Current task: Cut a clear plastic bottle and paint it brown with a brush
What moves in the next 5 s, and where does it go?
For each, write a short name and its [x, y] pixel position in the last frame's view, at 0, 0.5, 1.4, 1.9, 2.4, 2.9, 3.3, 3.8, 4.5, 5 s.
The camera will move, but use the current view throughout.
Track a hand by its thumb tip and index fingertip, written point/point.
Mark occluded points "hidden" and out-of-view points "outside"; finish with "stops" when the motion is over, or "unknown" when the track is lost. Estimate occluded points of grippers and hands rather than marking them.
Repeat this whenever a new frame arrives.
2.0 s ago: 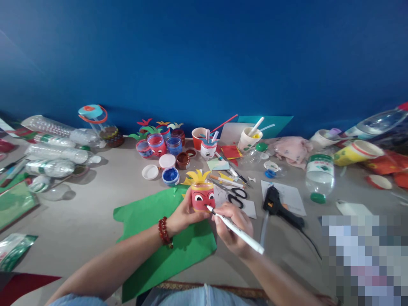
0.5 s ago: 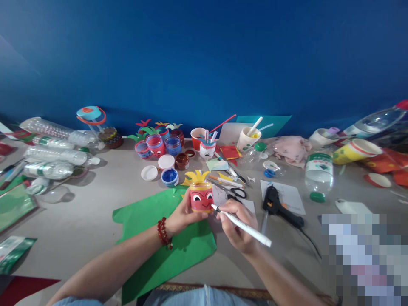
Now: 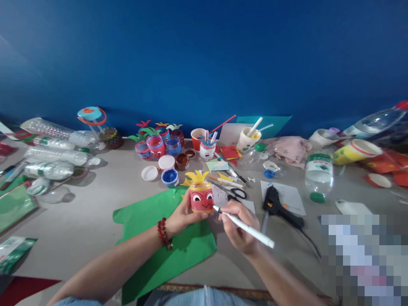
white marker pen: [244, 226] [242, 226] [235, 232] [234, 230] [236, 232] [234, 231] [245, 226] [243, 225] [246, 227] [240, 231]
right hand: [226, 215]/[223, 213] [224, 215]/[221, 214] [218, 220]/[215, 219] [218, 220]/[214, 218] [219, 221]/[216, 219] [218, 220]/[215, 218] [228, 214]/[225, 213] [225, 215]/[223, 213] [229, 216]/[226, 215] [223, 220]/[219, 219]

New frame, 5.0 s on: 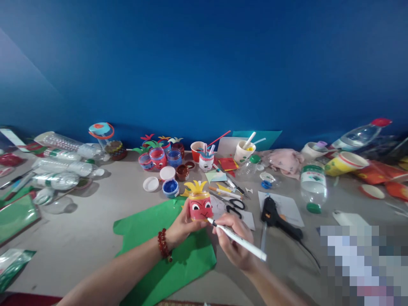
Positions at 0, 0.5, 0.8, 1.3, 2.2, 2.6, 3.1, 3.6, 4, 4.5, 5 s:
red pineapple-shaped craft cup with face and yellow leaves: [200, 207] [200, 207] [199, 208] [196, 205] [190, 199] [188, 199] [195, 197] [202, 197] stops
white marker pen: [237, 238] [243, 229] [238, 224] [224, 225] [254, 203] [207, 189] [223, 186] [228, 196] [230, 197] [240, 236] [258, 245]
white marker cap: hidden hidden hidden hidden hidden hidden [215, 186] [217, 197] [219, 198] [218, 235] [205, 227]
left hand: [206, 225]/[202, 200] [204, 224]/[201, 199] [203, 227]/[200, 197] [200, 225]/[195, 193] [195, 212]/[186, 187] [196, 215]/[182, 188] [200, 210]/[191, 189] [203, 211]/[197, 191] [202, 209]/[193, 183] [203, 239]/[209, 234] [208, 233]/[210, 226]
right hand: [220, 228]/[217, 226] [229, 213]/[224, 205] [228, 210]/[225, 198] [210, 223]/[217, 200] [248, 199]/[239, 193] [203, 193]/[198, 185] [213, 191]/[211, 181] [218, 203]/[215, 193] [220, 204]/[217, 194] [220, 244]/[218, 225] [251, 239]/[229, 229]

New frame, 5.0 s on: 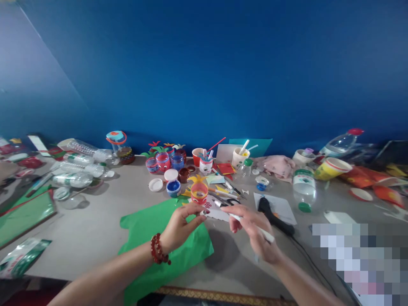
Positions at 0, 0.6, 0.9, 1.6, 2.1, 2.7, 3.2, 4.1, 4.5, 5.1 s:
red pineapple-shaped craft cup with face and yellow leaves: [199, 192] [199, 192] [199, 192] [199, 192] [199, 192] [198, 194] [203, 195] [202, 199] [207, 204] [206, 202]
white marker pen: [245, 221] [233, 217] [235, 220] [211, 184] hidden hidden hidden hidden hidden [205, 183]
white marker cap: [203, 212] [207, 216] [209, 221] [206, 178] hidden hidden hidden hidden hidden [201, 179]
left hand: [206, 216]/[208, 213] [207, 219]/[212, 216] [210, 225]/[213, 225] [189, 205]/[184, 194] [193, 207]/[187, 186] [199, 206]/[192, 183] [202, 204]/[202, 190] [203, 214]/[200, 192] [204, 219]/[203, 195] [202, 210]/[208, 208]
right hand: [240, 216]/[223, 211] [225, 211]/[218, 218] [228, 216]/[223, 226] [216, 190]/[210, 191] [214, 199]/[206, 179] [209, 203]/[207, 179] [213, 209]/[212, 184] [211, 216]/[210, 187] [212, 207]/[216, 181] [208, 210]/[217, 181]

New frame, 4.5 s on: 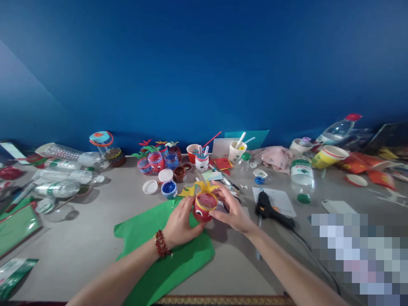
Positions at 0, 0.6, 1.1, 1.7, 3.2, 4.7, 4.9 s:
red pineapple-shaped craft cup with face and yellow leaves: [205, 207] [204, 206] [202, 207] [199, 204] [205, 215] [209, 214] [208, 212]
left hand: [203, 222]/[201, 197] [200, 215]/[206, 212] [198, 215]/[201, 216] [199, 216]/[202, 216] [206, 226]/[213, 229] [205, 198]/[207, 201] [201, 193]/[203, 197]
right hand: [211, 211]/[213, 181] [206, 214]/[214, 182] [205, 218]/[214, 185] [209, 217]/[206, 219] [204, 206]/[202, 211] [215, 196]/[216, 204] [213, 193]/[216, 200]

